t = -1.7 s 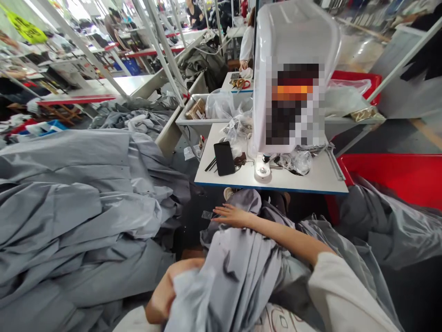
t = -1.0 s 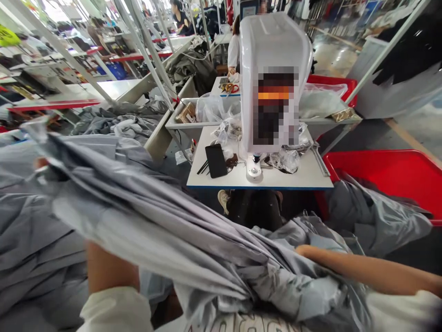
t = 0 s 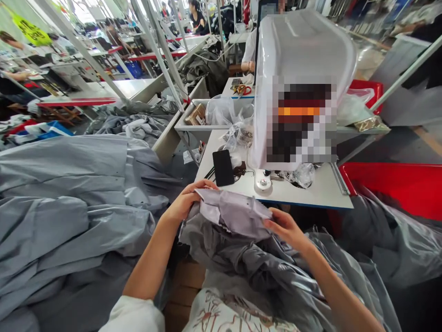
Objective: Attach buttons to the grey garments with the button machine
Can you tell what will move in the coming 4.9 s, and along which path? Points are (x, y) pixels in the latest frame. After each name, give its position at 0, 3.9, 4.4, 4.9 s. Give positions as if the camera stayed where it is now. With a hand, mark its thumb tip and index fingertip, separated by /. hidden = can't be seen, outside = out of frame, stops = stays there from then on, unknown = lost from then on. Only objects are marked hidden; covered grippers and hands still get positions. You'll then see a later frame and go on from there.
grey garment: (245, 244) (266, 253) (266, 245) (270, 238)
left hand: (209, 198)/(216, 192) (265, 231)/(263, 233) (265, 229)/(258, 227) (260, 188)/(255, 194)
right hand: (263, 221)/(264, 224) (263, 179)/(264, 181) (267, 209)/(262, 208) (272, 192)/(272, 195)

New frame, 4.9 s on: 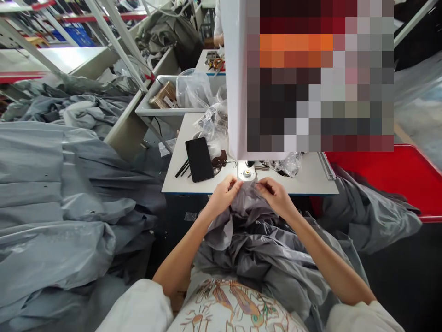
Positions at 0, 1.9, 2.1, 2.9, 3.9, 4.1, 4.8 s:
grey garment: (256, 240) (256, 233) (257, 237) (255, 235) (257, 233) (252, 232) (249, 232)
left hand: (243, 181)/(237, 189) (248, 175)/(247, 171) stops
right hand: (257, 185)/(257, 188) (291, 165)/(286, 163) unknown

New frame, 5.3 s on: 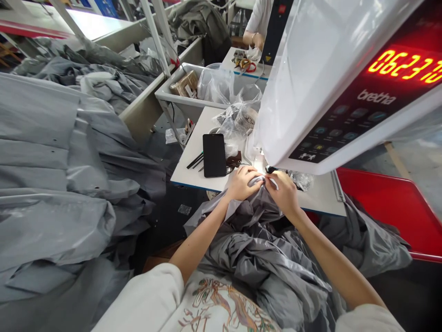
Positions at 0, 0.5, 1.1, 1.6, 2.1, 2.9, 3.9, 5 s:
right hand: (268, 178)/(264, 178) (266, 186)/(259, 179) (269, 186)/(259, 180) (269, 188)/(269, 185) (270, 185)/(265, 181) (288, 172)/(286, 173) (293, 173)/(290, 175) (266, 177)/(268, 183)

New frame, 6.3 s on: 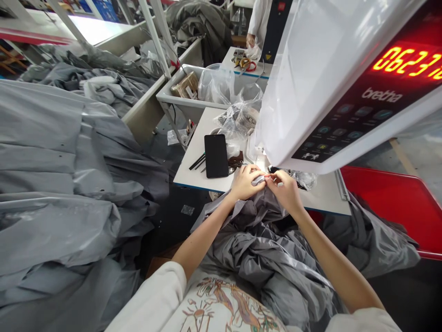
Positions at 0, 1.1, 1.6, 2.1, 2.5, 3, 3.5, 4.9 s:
grey garment: (257, 242) (254, 249) (251, 248) (250, 249) (250, 251) (251, 247) (260, 241) (260, 258)
left hand: (263, 182)/(266, 176) (265, 184)/(266, 175) (263, 183)/(266, 175) (261, 183)/(266, 175) (260, 183)/(264, 175) (260, 184)/(264, 174) (257, 169)/(251, 175) (268, 231)/(263, 228)
right hand: (267, 178)/(267, 181) (273, 179)/(271, 179) (270, 179)/(270, 178) (271, 180)/(270, 177) (271, 180)/(270, 177) (272, 181)/(272, 177) (285, 179)/(280, 183) (311, 188)/(310, 188)

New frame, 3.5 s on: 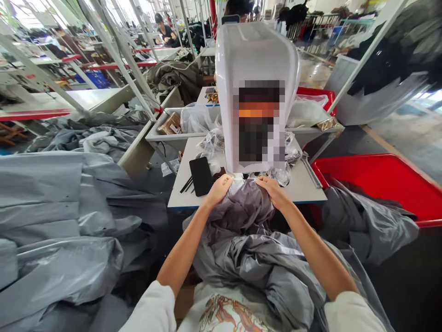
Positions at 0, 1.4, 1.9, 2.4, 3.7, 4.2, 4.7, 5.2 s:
grey garment: (247, 240) (257, 259) (251, 253) (253, 255) (254, 249) (252, 249) (250, 238) (251, 240)
left hand: (233, 179)/(231, 185) (259, 231)/(255, 231) (251, 231)/(252, 229) (250, 231)/(252, 229) (248, 220)/(246, 224) (242, 200)/(237, 211) (241, 181)/(238, 189) (242, 181)/(238, 184)
right hand: (255, 181)/(255, 185) (280, 183)/(280, 184) (279, 154)/(278, 156) (280, 151)/(281, 152) (244, 185)/(245, 185) (248, 204)/(249, 211) (247, 180)/(254, 188) (246, 180)/(251, 185)

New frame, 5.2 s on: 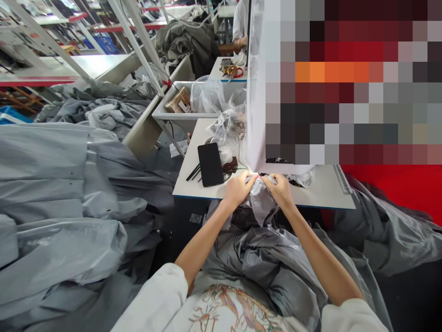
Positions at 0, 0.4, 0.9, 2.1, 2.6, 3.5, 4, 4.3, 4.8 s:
left hand: (256, 176)/(251, 178) (255, 179)/(253, 172) (259, 185)/(259, 177) stops
right hand: (262, 176)/(266, 182) (263, 178)/(271, 186) (264, 179)/(269, 184) (302, 174)/(299, 175) (304, 173)/(301, 171) (265, 180)/(261, 182) (261, 183)/(254, 180) (264, 190)/(254, 182) (259, 180)/(259, 181)

